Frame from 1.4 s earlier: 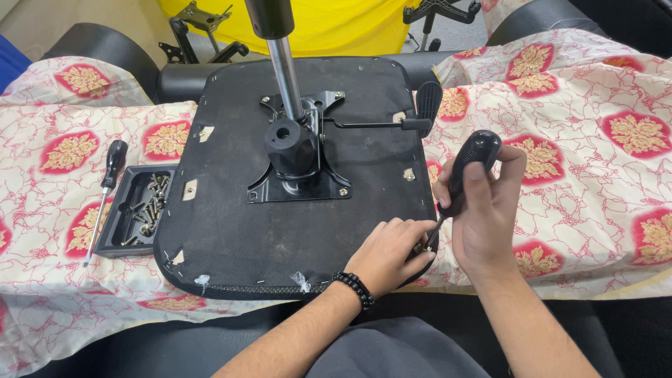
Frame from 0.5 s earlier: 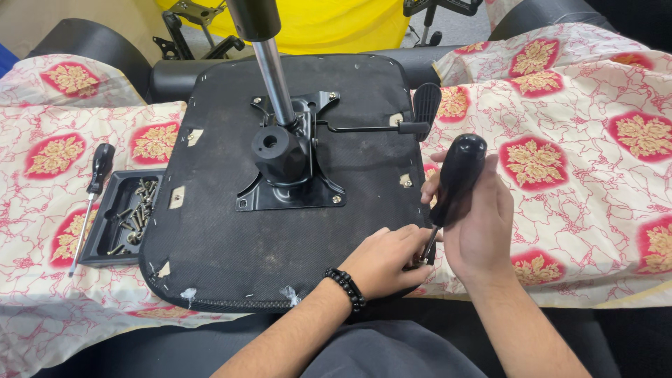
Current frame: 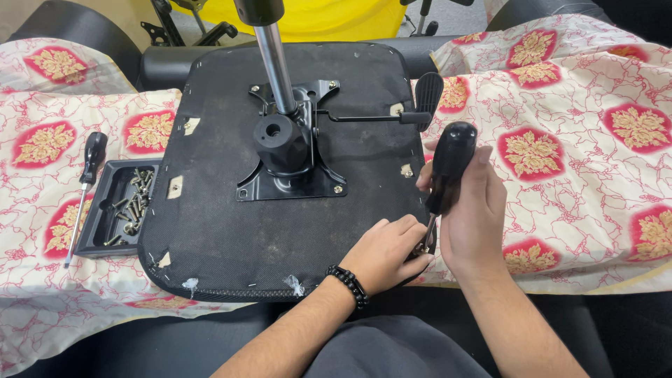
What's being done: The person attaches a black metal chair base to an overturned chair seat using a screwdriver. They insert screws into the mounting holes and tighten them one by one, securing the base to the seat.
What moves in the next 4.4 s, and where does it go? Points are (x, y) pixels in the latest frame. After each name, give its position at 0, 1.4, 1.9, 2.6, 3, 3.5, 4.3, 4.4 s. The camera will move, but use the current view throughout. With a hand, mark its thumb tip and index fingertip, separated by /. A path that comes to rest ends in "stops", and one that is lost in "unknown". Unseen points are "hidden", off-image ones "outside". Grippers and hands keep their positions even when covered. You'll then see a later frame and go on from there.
left hand: (428, 260)/(422, 240) (427, 259)/(431, 225) (404, 226)/(412, 204) (405, 227)/(412, 210) stops
right hand: (489, 157)/(438, 156) (443, 197)/(452, 187) (417, 255)/(427, 248) (417, 256)/(430, 249) (417, 259)/(426, 249) (417, 260)/(412, 243) (415, 259)/(413, 245) (418, 263)/(411, 251)

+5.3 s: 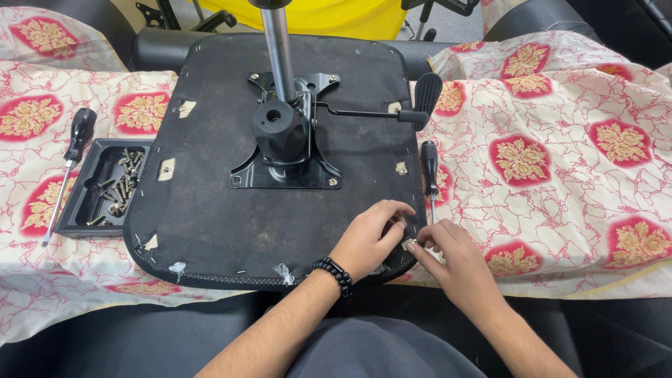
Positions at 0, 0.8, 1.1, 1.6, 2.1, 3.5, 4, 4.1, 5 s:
left hand: (402, 222)/(409, 212) (402, 223)/(409, 212) (404, 228)/(413, 216) (405, 250)/(422, 218) (413, 249)/(422, 222) (409, 246)/(424, 206) (413, 247)/(426, 209) (412, 246)/(427, 209) (410, 237)/(423, 209)

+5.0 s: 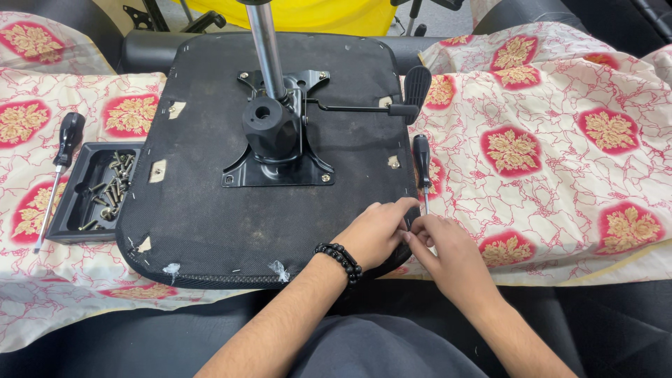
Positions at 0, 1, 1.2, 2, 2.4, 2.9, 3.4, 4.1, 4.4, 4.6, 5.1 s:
brass-coloured screw: (407, 234) (412, 233) (410, 236) (410, 234) (411, 234) (411, 233) (408, 235) (409, 234) (410, 234) (410, 233) (401, 215)
left hand: (404, 231)/(416, 203) (403, 231)/(417, 201) (405, 229)/(419, 200) (406, 230)/(419, 205) (407, 232)/(420, 207) (403, 234)/(421, 206) (404, 233)/(420, 204) (403, 230)/(418, 205) (402, 231)/(417, 204) (404, 231)/(415, 203) (351, 202)/(359, 195)
right hand: (408, 239)/(416, 233) (410, 245)/(422, 226) (412, 242)/(415, 227) (412, 244)/(412, 227) (414, 245)/(411, 229) (413, 245)/(413, 228) (413, 246)/(411, 232) (411, 250)/(405, 238) (408, 242)/(413, 230) (414, 241)/(411, 226) (412, 209)/(406, 205)

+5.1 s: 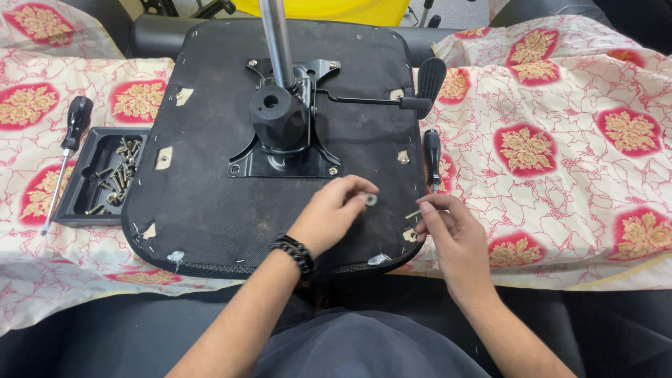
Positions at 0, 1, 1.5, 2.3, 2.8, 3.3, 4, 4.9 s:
black-handled screwdriver: (433, 172) (433, 172) (460, 166) (491, 160) (475, 162) (514, 111) (476, 99) (444, 90)
brass-coloured screw: (414, 214) (342, 159) (311, 140) hidden hidden hidden hidden hidden
small metal washer: (371, 200) (237, 147) hidden hidden hidden hidden hidden hidden
brass-coloured screw: (404, 158) (404, 158) (404, 158) (404, 158) (404, 158) (404, 158) (411, 145) (410, 143)
left hand: (363, 197)/(371, 191) (247, 145)/(251, 139) (272, 145)/(274, 136) (400, 156)/(403, 167) (400, 164)/(402, 160) (414, 145)/(413, 135) (417, 149)/(417, 142) (417, 146)/(406, 142)
right hand: (425, 209)/(419, 204) (353, 163)/(346, 158) (319, 149)/(317, 136) (488, 167)/(504, 164) (478, 155)/(474, 162) (494, 108)/(521, 100) (450, 110)/(480, 79) (490, 48)/(450, 60)

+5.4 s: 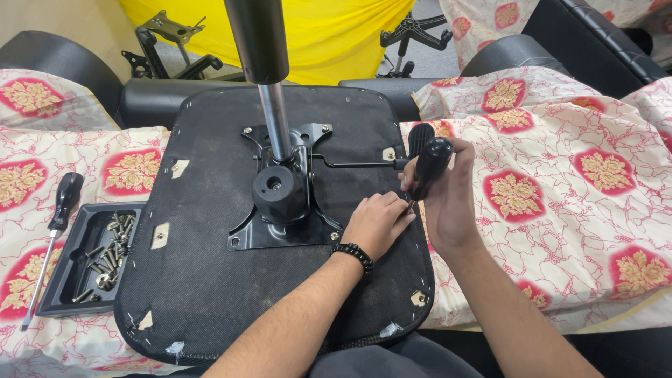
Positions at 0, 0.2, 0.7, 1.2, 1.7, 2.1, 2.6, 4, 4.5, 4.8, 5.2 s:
black-handled screwdriver: (424, 176) (427, 173) (430, 174) (436, 166) (432, 172) (426, 169) (428, 164) (455, 164) (442, 154) (440, 150) (452, 186)
brass-coloured screw: (406, 213) (406, 212) (404, 211) (406, 206) hidden hidden hidden (399, 214) (394, 214) stops
left hand: (412, 216)/(405, 211) (412, 217)/(404, 212) (413, 215)/(405, 212) (415, 212)/(406, 209) (415, 213)/(410, 208) (417, 212)/(408, 209) (413, 214)/(408, 209) (411, 220)/(409, 209) (406, 222)/(408, 206) (405, 221)/(410, 186) (406, 222)/(409, 185)
right hand: (467, 155)/(435, 153) (455, 157)/(428, 155) (466, 156)/(444, 149) (486, 142)/(435, 147) (464, 151)/(420, 162) (450, 167)/(422, 167) (426, 170)/(424, 161) (431, 162)/(434, 155) (441, 162)/(433, 154) (435, 158)/(440, 150) (447, 187)/(453, 183)

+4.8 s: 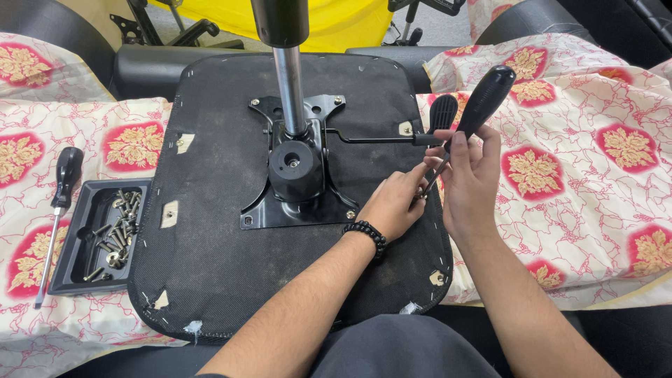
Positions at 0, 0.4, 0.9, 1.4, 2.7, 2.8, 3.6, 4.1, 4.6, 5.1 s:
black-handled screwdriver: (466, 127) (467, 165) (444, 178) (444, 158) stops
brass-coloured screw: (420, 196) (420, 195) (420, 195) (420, 194) (419, 187) (405, 185) (415, 193) (417, 190) (416, 192) hidden
left hand: (422, 202)/(429, 165) (424, 203)/(430, 164) (420, 201)/(427, 174) (401, 205)/(405, 177) (337, 226)/(347, 213) (320, 230)/(328, 218) (272, 240)/(281, 233) (271, 240)/(282, 233) (273, 239)/(284, 232) (278, 242)/(288, 235)
right hand: (463, 135)/(467, 127) (464, 166)/(469, 162) (442, 183)/(454, 173) (423, 201)/(417, 188) (415, 197)/(423, 187) (416, 202)/(409, 185) (411, 204)/(416, 187) (413, 196)/(430, 188) (408, 198)/(418, 182) (411, 192)/(430, 182)

